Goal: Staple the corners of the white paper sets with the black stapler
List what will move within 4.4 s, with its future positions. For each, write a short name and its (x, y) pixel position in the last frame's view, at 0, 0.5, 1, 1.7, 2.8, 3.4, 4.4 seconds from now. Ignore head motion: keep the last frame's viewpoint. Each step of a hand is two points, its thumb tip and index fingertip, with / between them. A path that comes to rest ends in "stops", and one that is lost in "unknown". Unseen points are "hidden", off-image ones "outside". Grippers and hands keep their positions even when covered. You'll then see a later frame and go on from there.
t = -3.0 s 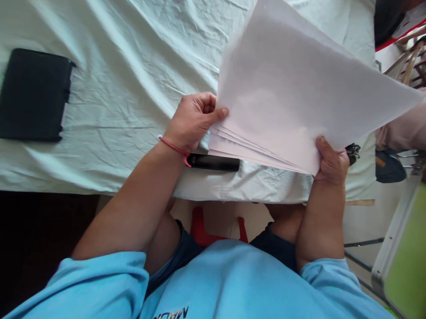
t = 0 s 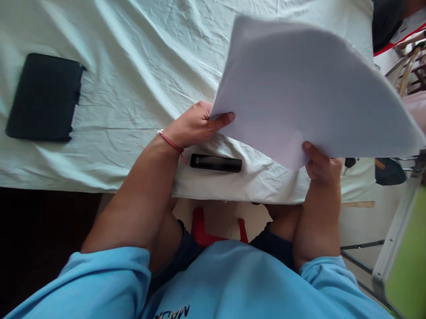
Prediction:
stack of white paper sheets: (303, 96) (292, 96) (281, 103) (288, 129) (296, 138) (295, 132) (292, 111)
right hand: (304, 141)/(317, 139) (307, 138)/(319, 134) (302, 142)/(312, 138) (304, 153)/(312, 149) (311, 159)/(318, 153) (311, 152)/(319, 148) (313, 141)/(321, 140)

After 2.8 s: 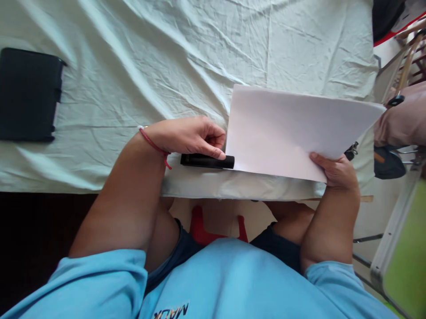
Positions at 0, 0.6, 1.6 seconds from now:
stack of white paper sheets: (293, 133) (292, 127) (287, 104)
left hand: (225, 161)/(209, 154) (227, 160)/(211, 155) (231, 124)/(216, 136)
right hand: (308, 154)/(315, 149) (308, 147)/(316, 143) (309, 135)/(318, 134)

